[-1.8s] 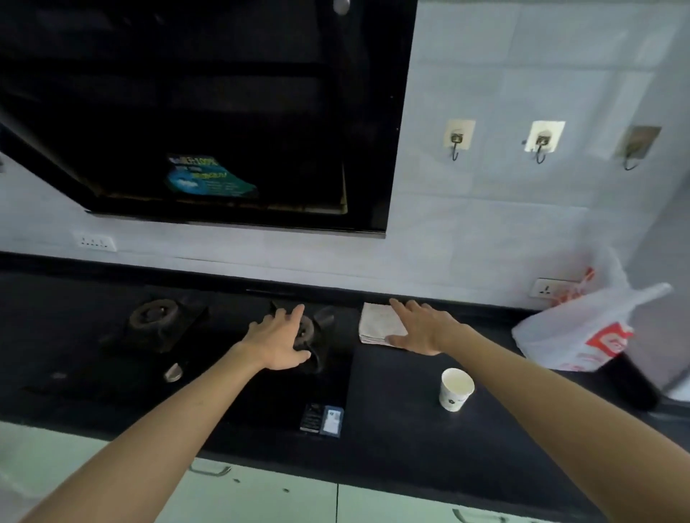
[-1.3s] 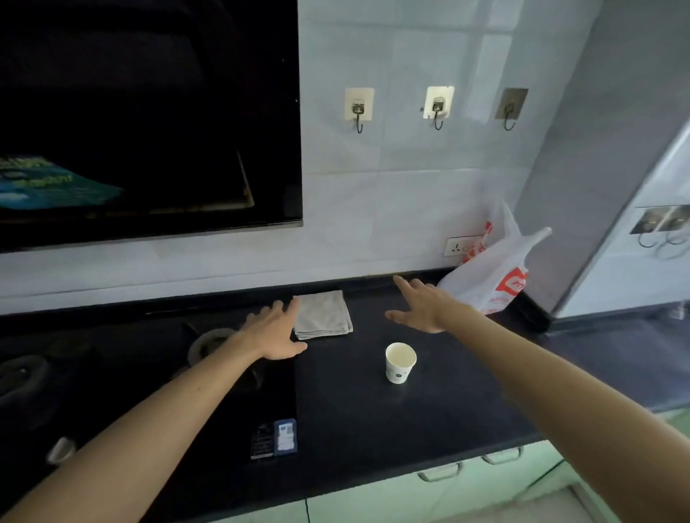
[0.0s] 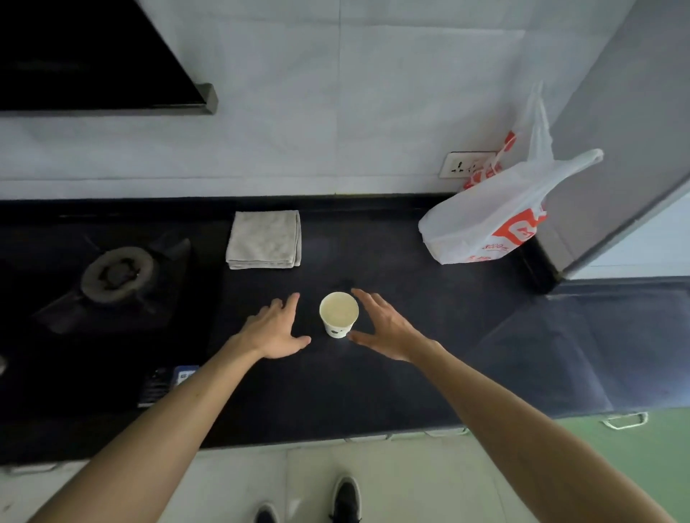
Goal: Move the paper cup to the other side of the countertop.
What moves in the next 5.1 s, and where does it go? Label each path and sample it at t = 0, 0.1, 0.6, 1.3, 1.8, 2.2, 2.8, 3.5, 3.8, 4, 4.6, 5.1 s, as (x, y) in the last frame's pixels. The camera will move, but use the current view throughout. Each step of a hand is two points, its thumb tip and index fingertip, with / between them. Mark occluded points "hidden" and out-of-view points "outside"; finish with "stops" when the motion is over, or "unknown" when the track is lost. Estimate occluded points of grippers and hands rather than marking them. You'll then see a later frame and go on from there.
white paper cup: (339, 314) (339, 314) (337, 312) (335, 209) (277, 182) (146, 207) outside outside hidden hidden outside outside
left hand: (309, 338)/(295, 291) (310, 339)/(295, 295) (319, 335)/(301, 297) (280, 214)/(310, 221) (195, 187)/(247, 198) (35, 225)/(123, 228) outside unknown
right hand: (349, 336)/(354, 289) (344, 336)/(351, 289) (331, 329)/(340, 290) (324, 224)/(340, 178) (269, 199)/(280, 146) (127, 226)/(136, 160) outside unknown

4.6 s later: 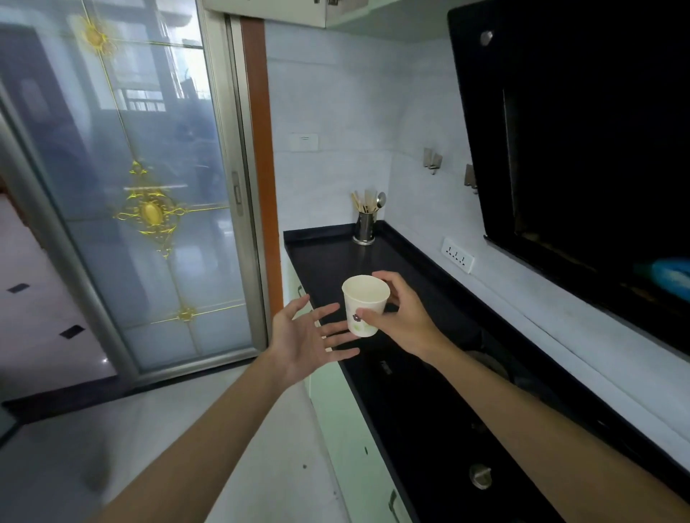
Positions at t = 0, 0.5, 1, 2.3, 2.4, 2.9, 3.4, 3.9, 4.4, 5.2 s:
white paper cup: (365, 304) (344, 268) (312, 237) (320, 209) (321, 207) (338, 203) (347, 203) (351, 207) (360, 227) (358, 255)
left hand: (316, 297)/(343, 309) (307, 262)/(331, 277) (281, 236)/(304, 252) (292, 208)/(310, 222) (295, 206)/(313, 220) (315, 202)/(331, 217) (330, 200)/(343, 214) (342, 204)/(353, 220) (352, 222)/(361, 240) (352, 250)/(357, 265)
right hand: (357, 316)/(370, 277) (339, 280)/(351, 250) (308, 248)/(322, 224) (316, 218)/(324, 202) (318, 217)/(326, 202) (335, 213)/(344, 198) (343, 212)/(357, 201) (348, 215)/(366, 207) (356, 235)/(376, 230) (352, 261)/(370, 259)

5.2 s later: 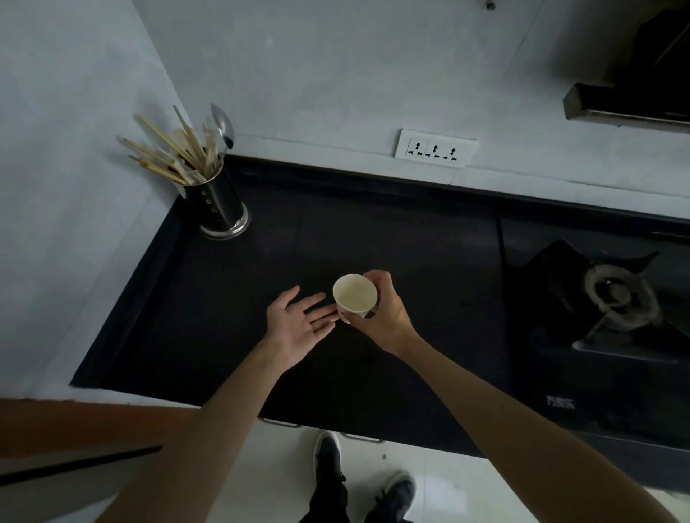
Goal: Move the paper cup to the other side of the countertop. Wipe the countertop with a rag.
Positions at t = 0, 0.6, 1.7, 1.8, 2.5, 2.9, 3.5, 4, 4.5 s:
left hand: (300, 287)/(327, 297) (305, 282)/(327, 293) (461, 251)/(462, 205) (502, 259)/(505, 209) outside outside outside outside outside
right hand: (342, 312)/(365, 278) (335, 317)/(359, 276) (500, 281)/(537, 235) (539, 292)/(584, 247) outside outside unknown

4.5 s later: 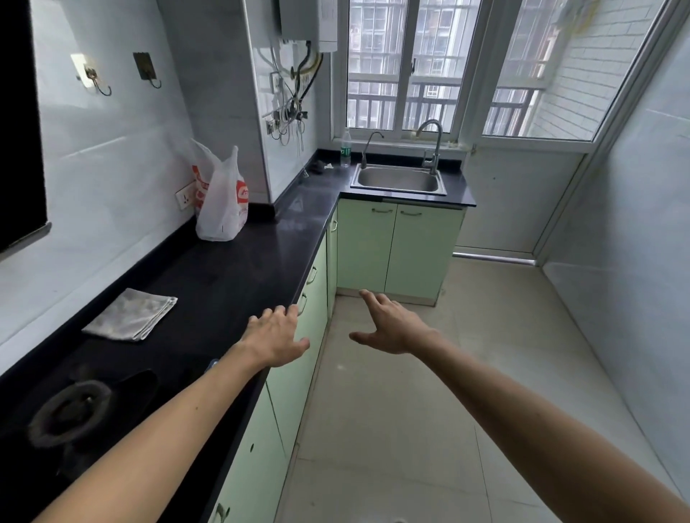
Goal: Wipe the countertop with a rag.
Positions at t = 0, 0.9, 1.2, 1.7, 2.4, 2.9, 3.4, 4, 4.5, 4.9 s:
folded light grey rag: (130, 315) (130, 315) (130, 315) (130, 315) (130, 315) (130, 315) (130, 315) (133, 316) (142, 319) (218, 288)
left hand: (308, 336)/(294, 307) (337, 245)/(317, 230) (321, 240)/(302, 226) (266, 236)/(245, 228) (213, 256)/(188, 259) (223, 295)/(194, 303) (230, 322)/(203, 338) (232, 322)/(203, 326) stops
right hand: (350, 334)/(363, 286) (367, 236)/(365, 211) (350, 232)/(347, 209) (293, 219)/(288, 199) (231, 231)/(211, 216) (229, 262)/(204, 254) (208, 292)/(187, 286) (132, 318)/(108, 316) (136, 328)/(112, 326) (216, 299)/(192, 297)

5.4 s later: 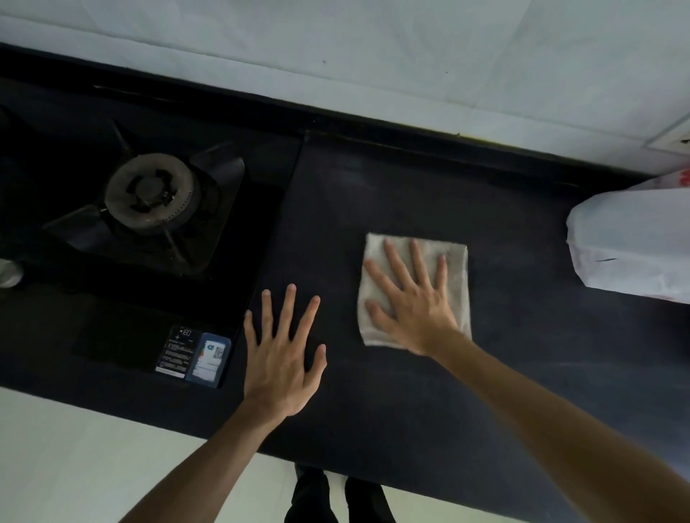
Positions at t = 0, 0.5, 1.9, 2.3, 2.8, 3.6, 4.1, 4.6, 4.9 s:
folded light grey rag: (415, 291) (418, 272) (380, 288) (431, 256) (477, 267) (413, 247) (421, 272) (583, 413) (496, 357)
right hand: (370, 300)/(373, 256) (372, 277)/(381, 234) (337, 294)/(343, 249) (394, 255)/(403, 216) (434, 266)/(447, 226) (371, 243)/(385, 206) (382, 272)/(391, 231) (548, 389)/(561, 350) (453, 342)/(469, 302)

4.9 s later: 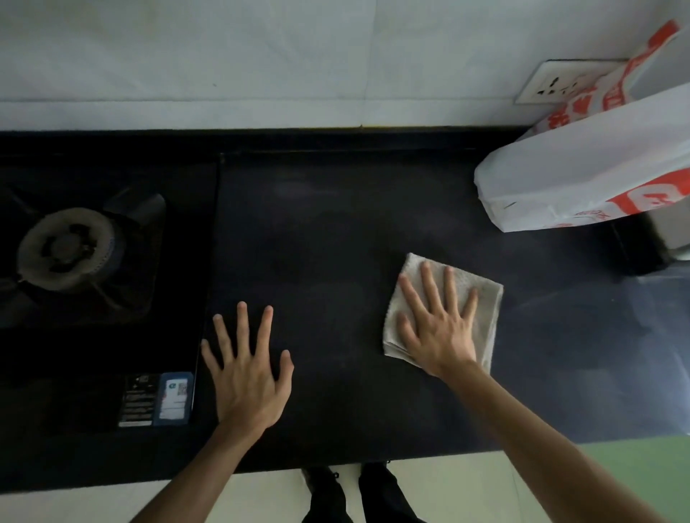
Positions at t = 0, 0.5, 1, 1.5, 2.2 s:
folded light grey rag: (443, 315) (326, 315) (449, 270) (304, 266) (274, 189)
right hand: (402, 313)/(408, 273) (284, 334)/(277, 292) (405, 270)/(410, 234) (262, 275)/(259, 238) (235, 193)/(235, 164)

